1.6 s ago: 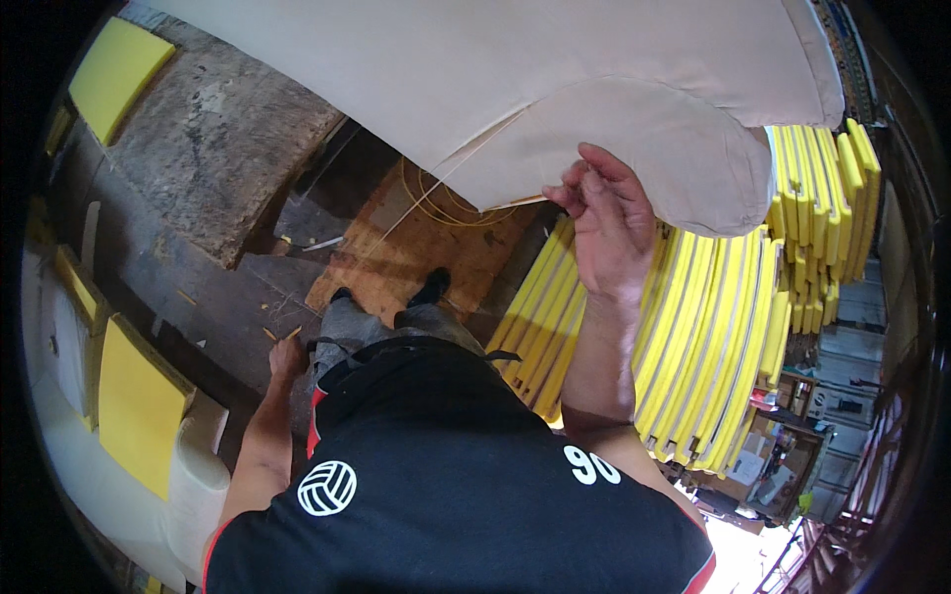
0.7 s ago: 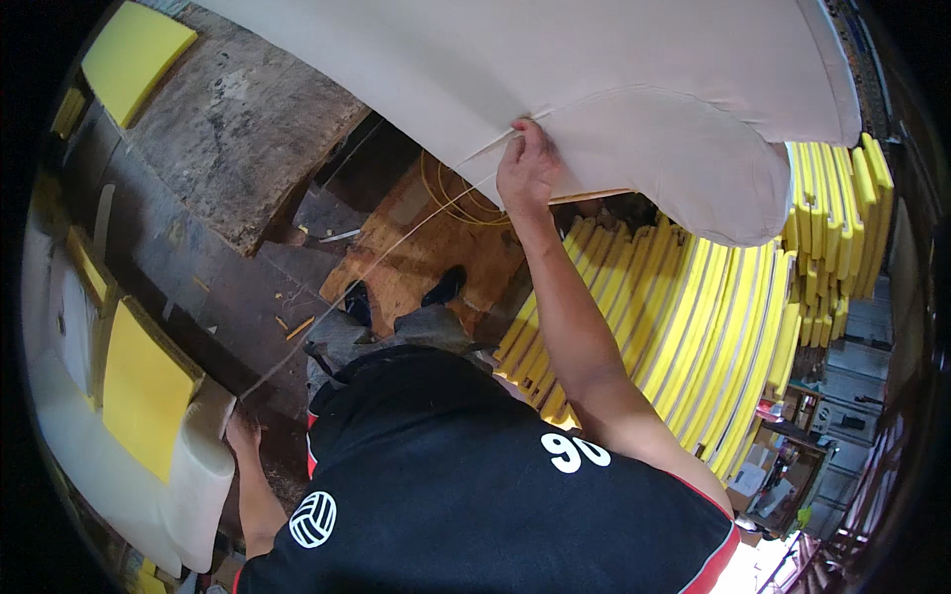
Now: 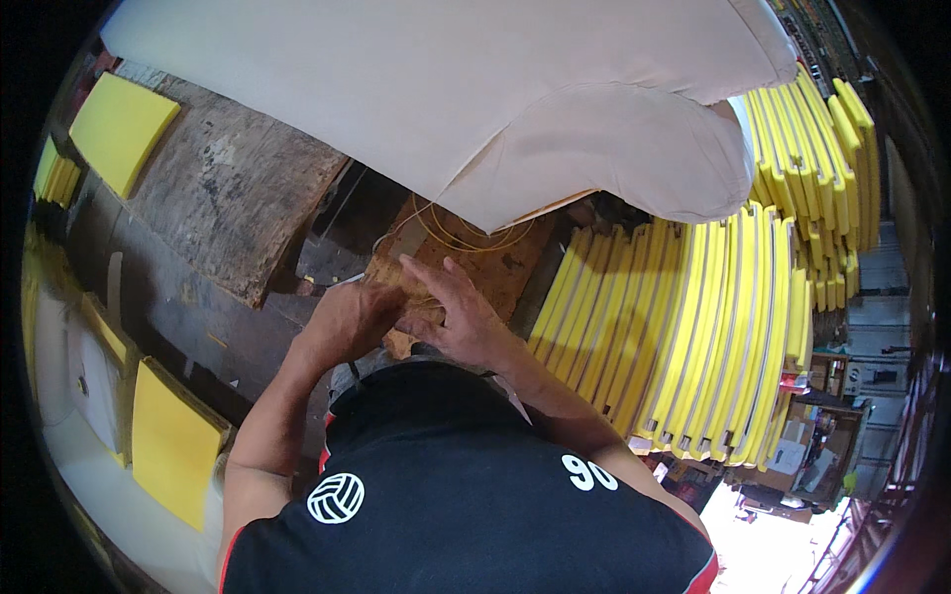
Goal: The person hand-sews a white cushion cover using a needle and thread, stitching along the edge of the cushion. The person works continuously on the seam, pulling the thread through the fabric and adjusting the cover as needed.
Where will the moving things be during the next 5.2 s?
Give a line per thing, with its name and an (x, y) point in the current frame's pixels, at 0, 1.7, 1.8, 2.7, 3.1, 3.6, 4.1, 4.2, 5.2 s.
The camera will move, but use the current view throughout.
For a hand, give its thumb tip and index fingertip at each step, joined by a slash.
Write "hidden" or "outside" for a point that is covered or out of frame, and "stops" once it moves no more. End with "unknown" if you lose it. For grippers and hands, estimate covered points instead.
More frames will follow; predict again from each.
curved sewing needle: hidden (526, 135) (526, 135) (515, 125) stops
white sewing thread: (416, 212) (533, 163) (534, 164) (514, 169) (511, 169) (512, 169) stops
left hand: (385, 312)/(386, 306) (505, 146)/(496, 137) (507, 149)/(498, 139) (483, 121)/(477, 121) (484, 119)/(478, 122) (485, 118)/(478, 122) (481, 145)/(475, 138) (499, 159)/(490, 139) (515, 169)/(496, 138)
right hand: (419, 302)/(417, 264) (541, 143)/(542, 135) (542, 143)/(543, 136) (527, 142)/(523, 129) (523, 144)/(515, 133) (524, 146)/(516, 133) (525, 142)/(519, 130) (525, 142)/(519, 130) (519, 128)/(519, 122)

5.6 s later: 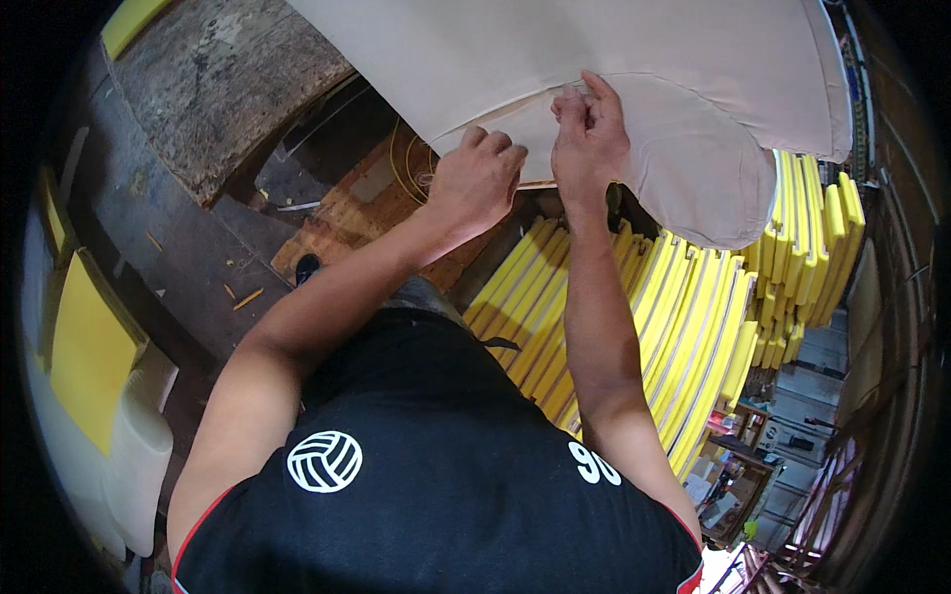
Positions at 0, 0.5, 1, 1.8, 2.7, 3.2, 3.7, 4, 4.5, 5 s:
curved sewing needle: (546, 93) (537, 97) hidden hidden hidden hidden hidden hidden hidden (499, 192)
white sewing thread: (550, 107) (555, 106) (526, 108) (501, 151) (538, 132) (373, 176) (332, 231) (321, 213) (395, 164) (446, 151)
left hand: (511, 165)/(518, 153) (537, 96)/(539, 103) (499, 113)/(500, 105) (415, 151)/(414, 145) (418, 158)/(418, 151) (255, 294)/(249, 293) (210, 405)/(212, 418) (192, 351)/(189, 353) (322, 248)/(331, 235) (490, 205)/(491, 191)
right hand: (575, 91)/(579, 80) (585, 106)/(590, 90) (551, 122)/(566, 98) (560, 168)/(565, 144) (581, 196)/(582, 171) (553, 153)/(560, 132) (513, 106)/(504, 93) (501, 111)/(484, 107) (436, 210)/(453, 174) (502, 204)/(500, 186)

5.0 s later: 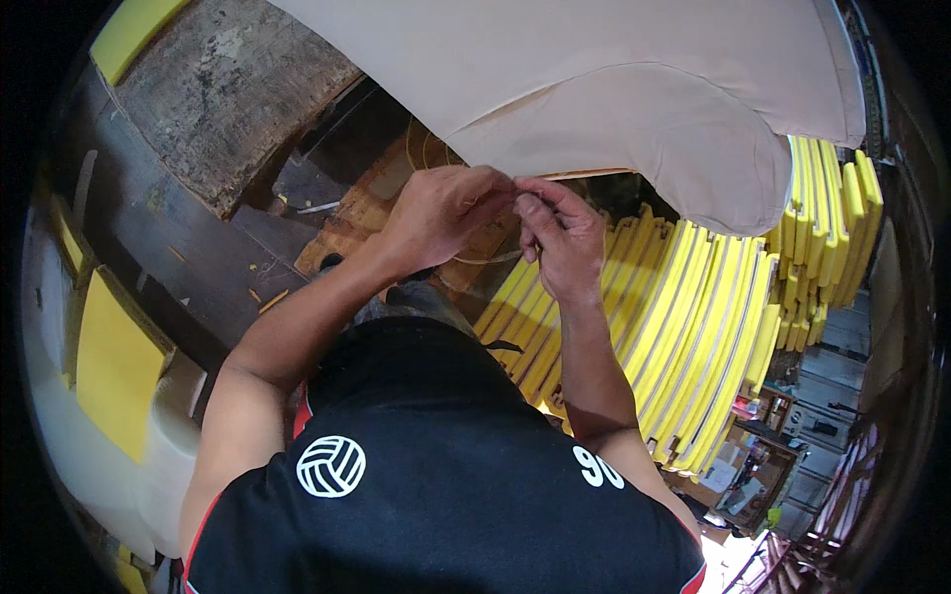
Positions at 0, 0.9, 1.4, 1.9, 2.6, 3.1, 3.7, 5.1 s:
curved sewing needle: (516, 190) (565, 95) (565, 85) (563, 87) (564, 85) (564, 85) (556, 90) (557, 88)
white sewing thread: (461, 151) (555, 131) stops
left hand: (507, 203)/(507, 189) (542, 89)/(537, 83) stops
right hand: (520, 201)/(516, 184) (582, 110)/(582, 100) (578, 109)/(575, 95) (576, 109)/(568, 96) (573, 101)/(572, 91) (579, 109)/(572, 91) (570, 109)/(565, 95) (568, 106)/(564, 93)

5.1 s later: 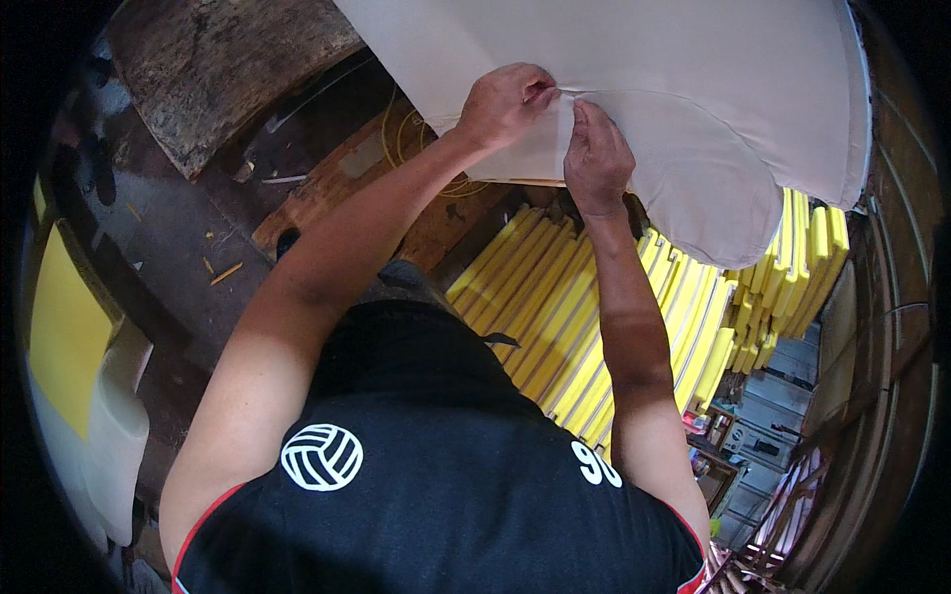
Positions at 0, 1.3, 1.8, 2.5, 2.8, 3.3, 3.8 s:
curved sewing needle: (572, 98) (576, 95) (578, 98) (558, 110) (557, 109) hidden hidden
white sewing thread: (557, 134) (553, 130) (553, 132) (560, 130) (559, 132) (551, 121) (591, 157)
left hand: (557, 95)/(548, 86) (537, 114)/(532, 98) (532, 105)/(528, 94) (556, 113)/(554, 114) (553, 107)/(557, 112) (539, 108)/(539, 112) (535, 120)/(529, 111)
right hand: (579, 117)/(578, 104) (587, 96)/(582, 97) (591, 102)/(588, 96) (586, 114)/(584, 106) (593, 119)/(596, 103) (577, 113)/(578, 95) (673, 188)/(667, 149)

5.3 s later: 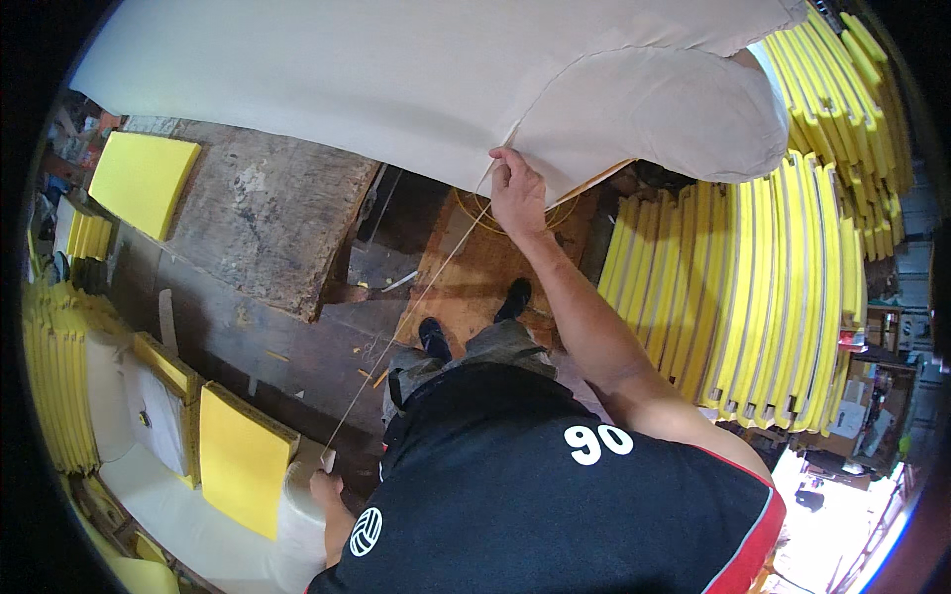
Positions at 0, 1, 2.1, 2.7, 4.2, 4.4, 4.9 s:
curved sewing needle: hidden hidden hidden hidden (557, 123) (542, 118) (534, 115)
white sewing thread: (412, 309) (478, 222) (515, 241) (535, 246) (541, 163) stops
left hand: (331, 474)/(326, 476) (425, 320)/(425, 311) (515, 296)/(509, 295) (537, 310)/(532, 304) (510, 138)/(505, 139) (509, 125)/(501, 129) (512, 116)/(515, 136)
right hand: (500, 165)/(497, 153) (434, 331)/(428, 303) (552, 301)/(545, 289) (569, 305)/(565, 299) (572, 134)/(567, 125) (561, 128)/(559, 119) (549, 131)/(541, 120)

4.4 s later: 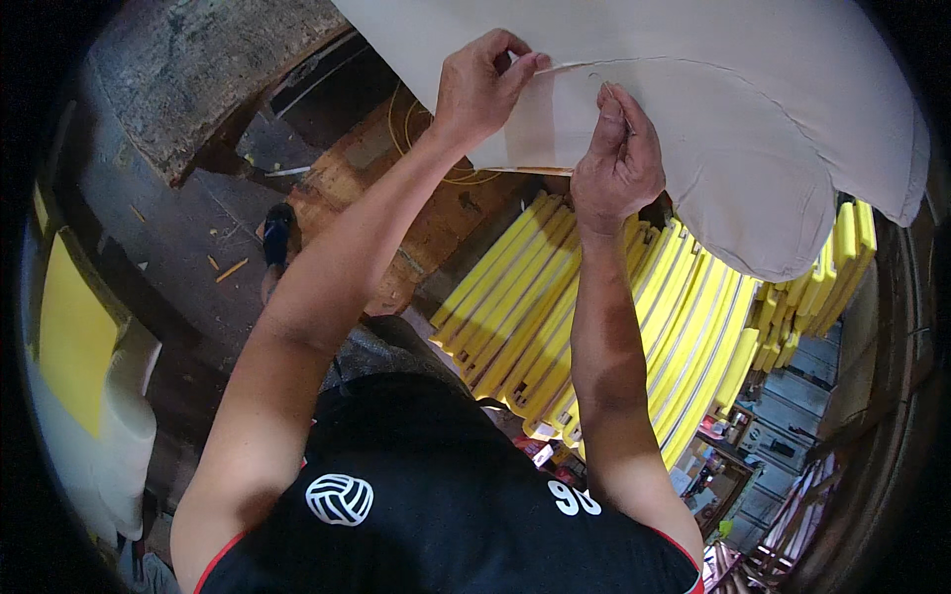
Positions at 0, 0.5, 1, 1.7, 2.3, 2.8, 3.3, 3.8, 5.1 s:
curved sewing needle: (596, 77) (589, 68) (582, 68) (582, 67) (577, 69) (568, 70) hidden hidden hidden
white sewing thread: (553, 116) (549, 118) (547, 118) (553, 115) (560, 116) (568, 113) (567, 86) (563, 79) (544, 102)
left hand: (543, 60)/(526, 59) (551, 54)/(531, 76) (551, 53)/(535, 73) (540, 70)/(527, 71) (551, 109)/(546, 68) (547, 108)/(538, 75) (514, 136)/(518, 121) (545, 82)/(534, 71) (419, 122)/(426, 109)
right hand: (609, 101)/(613, 91) (590, 94)/(595, 79) (580, 90)/(586, 75) (582, 87)/(587, 75) (592, 73)/(590, 67) (591, 64)/(582, 65) (596, 106)/(603, 89) (590, 100)/(589, 67) (560, 161)/(560, 138)

